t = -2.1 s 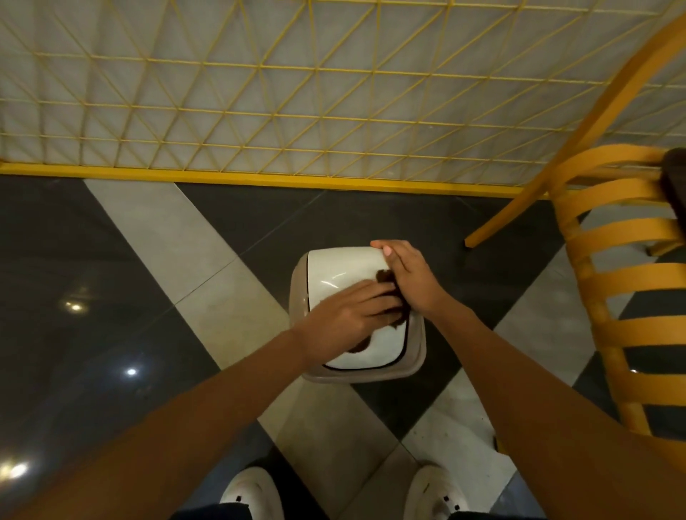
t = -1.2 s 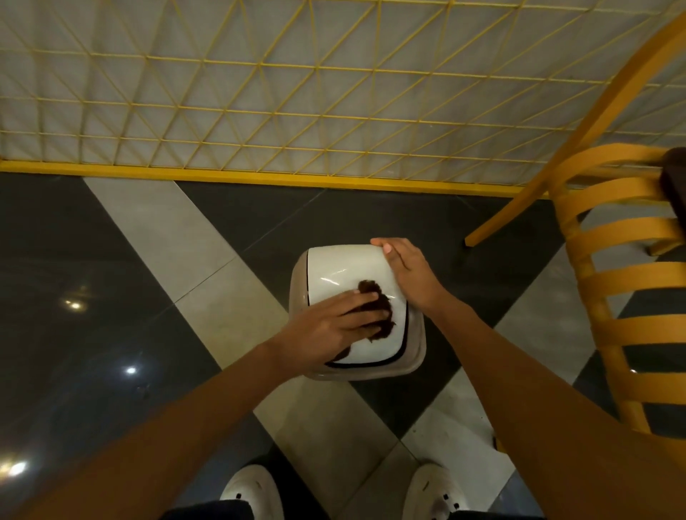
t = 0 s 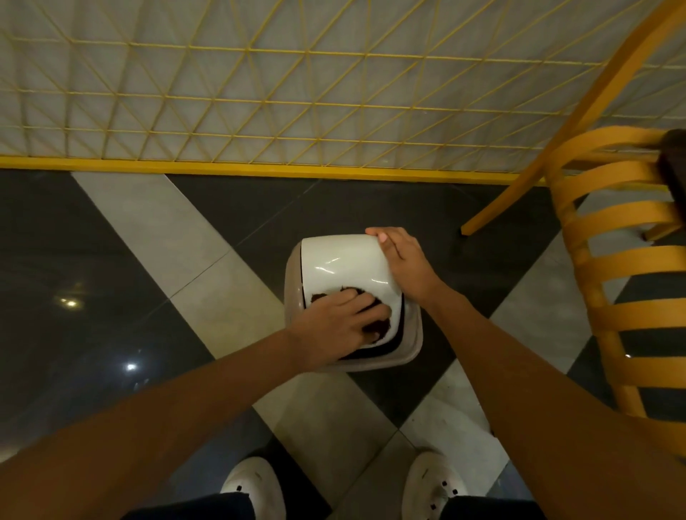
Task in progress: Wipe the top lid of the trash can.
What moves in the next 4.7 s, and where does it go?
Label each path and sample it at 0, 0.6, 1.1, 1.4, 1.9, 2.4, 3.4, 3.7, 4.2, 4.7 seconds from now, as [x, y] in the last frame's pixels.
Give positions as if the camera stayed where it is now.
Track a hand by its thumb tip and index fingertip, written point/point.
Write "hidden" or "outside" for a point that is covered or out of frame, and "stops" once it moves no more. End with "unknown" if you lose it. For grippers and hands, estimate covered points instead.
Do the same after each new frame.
dark brown rag: [364, 316] [371, 322] [346, 331] [352, 334] [333, 330] [338, 312] [309, 253] [307, 272] [321, 263] [300, 252]
left hand: [329, 340]/[367, 333] [340, 352]/[382, 342] [324, 339]/[351, 335] [319, 359]/[348, 352] [331, 349]/[324, 343] [329, 343]/[355, 317] [297, 228]/[298, 216] [297, 252]/[290, 236] [310, 243]/[311, 230] [295, 231]/[306, 229]
right hand: [383, 234]/[366, 230] [383, 236]/[368, 230] [382, 233]/[367, 230] [383, 233]/[366, 230] [384, 234]/[367, 229] [383, 233]/[368, 230] [381, 238]/[370, 230] [360, 242]/[369, 230] stops

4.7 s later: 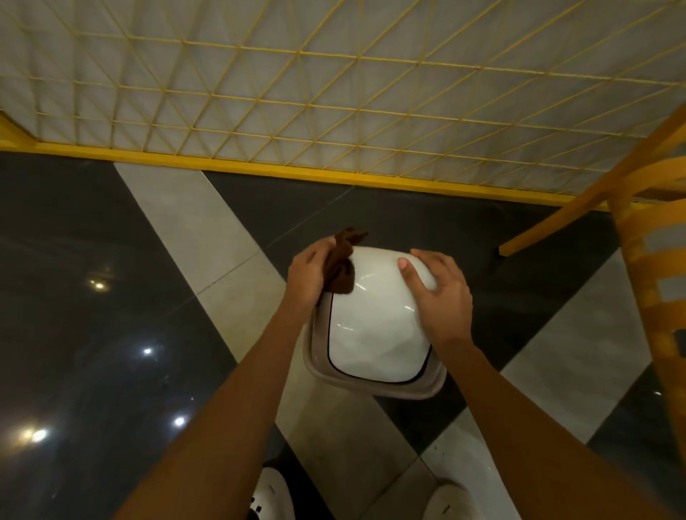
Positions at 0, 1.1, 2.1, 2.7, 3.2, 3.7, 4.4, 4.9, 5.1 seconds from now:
dark brown rag: [340, 264] [349, 273] [391, 269] [393, 267] [425, 267] [432, 272] [437, 292] [429, 359] [423, 366]
left hand: [336, 242]/[348, 241] [334, 245]/[341, 237] [344, 252]/[345, 239] [354, 252]/[344, 240] [343, 252]/[346, 240] stops
right hand: [406, 263]/[414, 249] [408, 262]/[411, 249] [375, 250]/[391, 234] [374, 243]/[379, 247] [425, 236]/[415, 237] [438, 244]/[429, 244] [454, 269]/[450, 260] [449, 341]/[461, 321] [450, 354]/[459, 333]

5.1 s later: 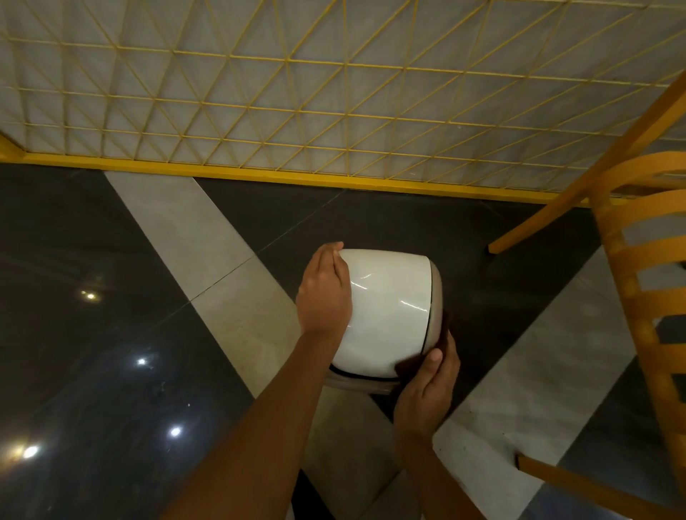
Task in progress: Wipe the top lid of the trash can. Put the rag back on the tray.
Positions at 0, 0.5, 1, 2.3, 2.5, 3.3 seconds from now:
dark brown rag: [416, 362] [411, 366] [426, 280] [426, 184] [432, 157] outside
left hand: [335, 257]/[337, 244] [336, 256]/[336, 243] [337, 255]/[337, 243] [393, 141]/[398, 186] [418, 135]/[411, 142] outside
right hand: [441, 350]/[450, 329] [436, 357]/[449, 337] [437, 247]/[424, 241] [508, 117]/[402, 132] [510, 47]/[424, 81] outside

